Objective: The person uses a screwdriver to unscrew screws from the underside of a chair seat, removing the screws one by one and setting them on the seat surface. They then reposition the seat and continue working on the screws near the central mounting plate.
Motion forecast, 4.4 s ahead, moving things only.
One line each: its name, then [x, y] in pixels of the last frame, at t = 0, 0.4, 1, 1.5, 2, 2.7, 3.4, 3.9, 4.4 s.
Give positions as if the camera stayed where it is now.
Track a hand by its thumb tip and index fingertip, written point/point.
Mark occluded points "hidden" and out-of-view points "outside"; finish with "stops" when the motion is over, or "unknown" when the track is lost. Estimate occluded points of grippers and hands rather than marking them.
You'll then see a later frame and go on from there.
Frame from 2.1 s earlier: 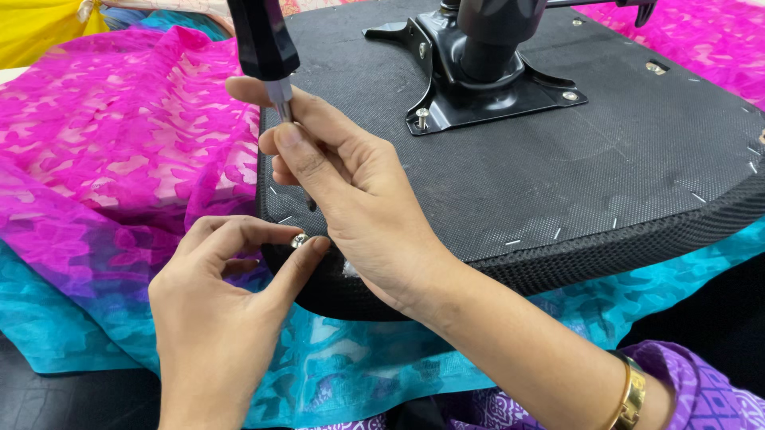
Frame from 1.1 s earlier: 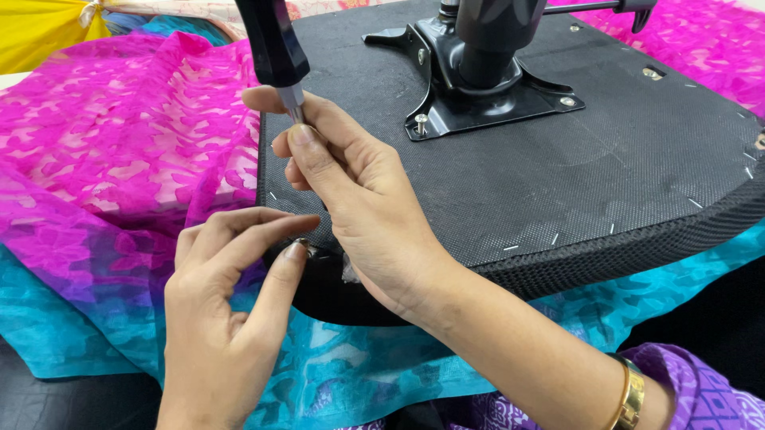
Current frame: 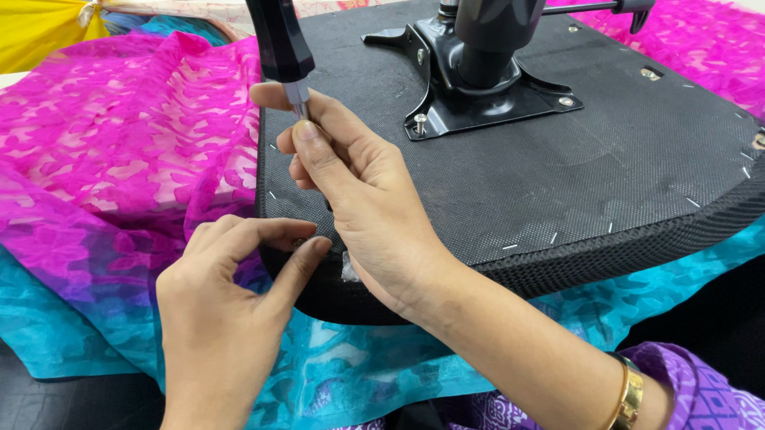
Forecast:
left hand: [320, 246]/[302, 229] [306, 248]/[296, 229] [294, 251]/[307, 224] [307, 252]/[289, 233] [319, 246]/[299, 216] [301, 244]/[293, 206] [317, 237]/[280, 228] [312, 246]/[294, 226] [297, 241]/[302, 210]

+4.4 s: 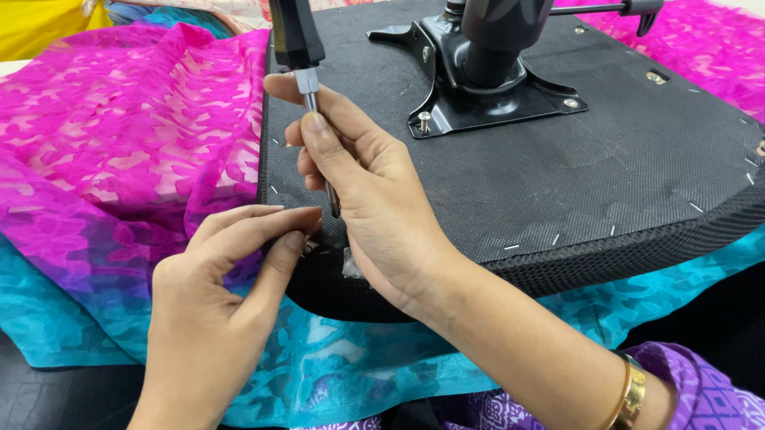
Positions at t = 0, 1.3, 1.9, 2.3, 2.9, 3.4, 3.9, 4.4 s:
black-handled screwdriver: [307, 79] [348, 71] [346, 75] [342, 74] [345, 72] [345, 75] [345, 72] [339, 80]
left hand: [301, 239]/[306, 207] [320, 235]/[287, 228] [315, 247]/[294, 220] [303, 243]/[307, 216] [303, 245]/[305, 211] [301, 242]/[303, 202] [292, 227]/[285, 188] [287, 250]/[297, 216]
right hand: [308, 125]/[277, 87] [334, 109]/[308, 75] [334, 112]/[306, 83] [331, 112]/[303, 83] [334, 111]/[306, 81] [331, 111]/[303, 81] [332, 110]/[305, 84] [328, 119]/[299, 90]

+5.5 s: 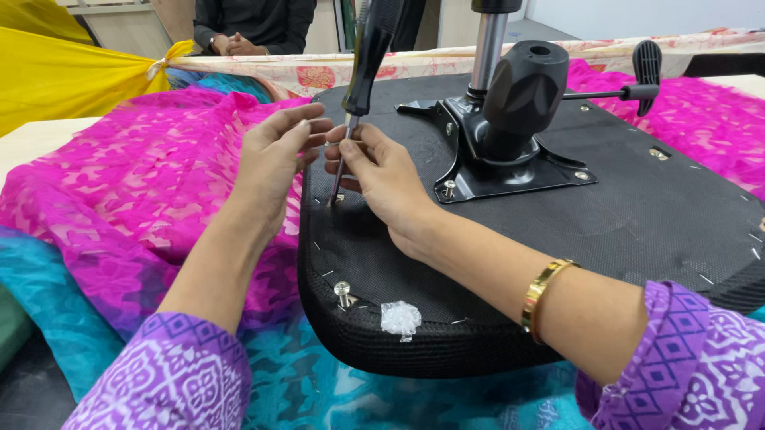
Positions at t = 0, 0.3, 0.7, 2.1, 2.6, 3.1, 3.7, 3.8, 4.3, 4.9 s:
black-handled screwdriver: [353, 119] [340, 104] [329, 104] [329, 103] [321, 98] [320, 101] [317, 102] [314, 102] [320, 98] [296, 108]
left hand: [307, 122]/[323, 106] [318, 87]/[354, 81] [304, 65]/[342, 60] [311, 76]/[320, 67] [333, 97]/[307, 85] [302, 96]/[334, 107] [334, 106]/[320, 103] [334, 106]/[314, 105] [319, 102]/[326, 99] [317, 104]/[332, 99]
right hand: [344, 141]/[328, 142] [336, 131]/[325, 128] [327, 132]/[316, 139] [331, 139]/[313, 125] [326, 139]/[307, 136] [321, 152]/[317, 135] [323, 143]/[310, 137] [322, 155]/[315, 139] [320, 147]/[308, 134] [317, 157]/[303, 150]

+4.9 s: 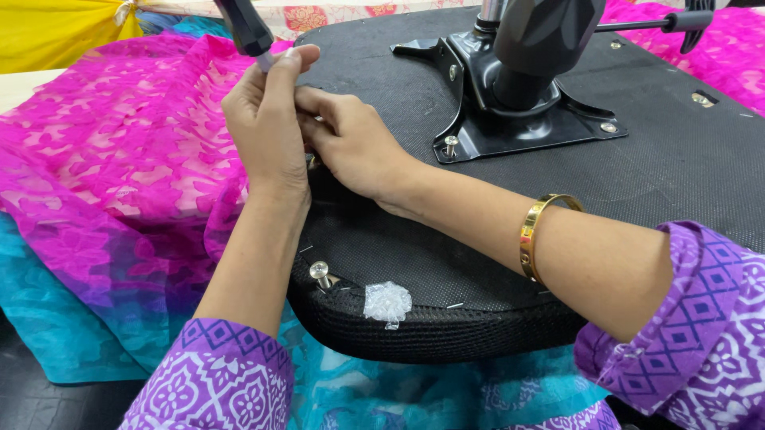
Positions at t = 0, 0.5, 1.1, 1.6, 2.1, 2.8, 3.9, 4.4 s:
black-handled screwdriver: [264, 60] [298, 42] [285, 44] [274, 48] [282, 45] [270, 46] [286, 36] [284, 38]
left hand: [289, 53]/[308, 48] [301, 61]/[314, 49] [302, 62]/[290, 42] [310, 61]/[291, 51] [297, 68]/[288, 59] [288, 68]/[298, 44] [282, 104]/[308, 113] [316, 150]/[297, 108]
right hand: [293, 121]/[277, 113] [298, 103]/[280, 88] [293, 110]/[278, 95] [287, 126]/[278, 102] [297, 118]/[282, 101] [296, 115]/[280, 99] [291, 108]/[271, 90] [297, 106]/[268, 86]

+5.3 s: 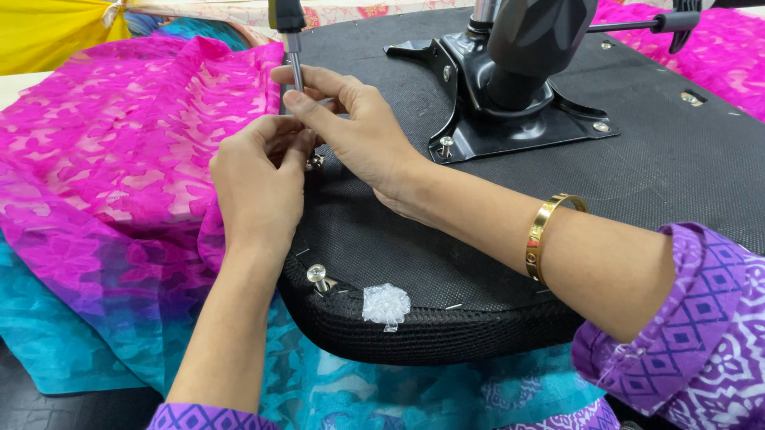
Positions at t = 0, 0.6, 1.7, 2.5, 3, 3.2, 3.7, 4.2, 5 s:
black-handled screwdriver: [292, 42] [273, 45] [295, 40] [299, 43] [271, 51] [251, 63] [272, 47] [287, 36] [296, 33]
left hand: [308, 131]/[303, 121] [314, 139]/[303, 133] [312, 128]/[299, 124] [316, 131]/[302, 128] [314, 136]/[289, 146] [309, 130]/[292, 132] [314, 132]/[292, 134] [312, 128]/[299, 133] [312, 129]/[302, 129]
right hand: [291, 102]/[274, 82] [292, 98]/[266, 65] [297, 94]/[272, 73] [290, 99]/[274, 70] [274, 109]/[260, 96] [276, 115]/[259, 104] [278, 109]/[265, 103] [298, 98]/[274, 91] [298, 95]/[275, 62]

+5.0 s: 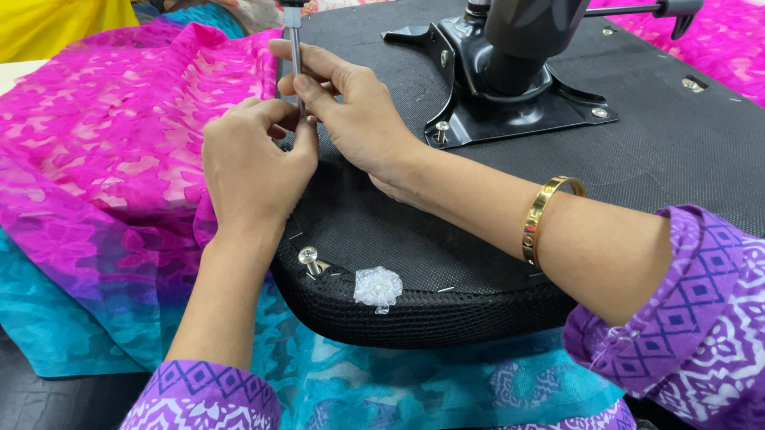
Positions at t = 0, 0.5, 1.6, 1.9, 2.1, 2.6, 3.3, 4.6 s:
black-handled screwdriver: [292, 16] [291, 19] [292, 21] [275, 18] [280, 17] [288, 21] [251, 49] [270, 28]
silver screw: hidden hidden hidden hidden hidden [295, 144] [314, 150] hidden
left hand: [310, 117]/[300, 117] [317, 120]/[294, 125] [314, 129]/[291, 131] [312, 129]/[294, 131] [317, 127]/[296, 131] [315, 125]/[297, 124] [303, 125]/[289, 122] [306, 126]/[290, 109]
right hand: [295, 81]/[271, 46] [285, 84]/[264, 71] [285, 91]/[267, 39] [290, 85]/[263, 32] [278, 90]/[263, 47] [281, 90]/[266, 49] [262, 98]/[257, 85] [280, 74]/[258, 71]

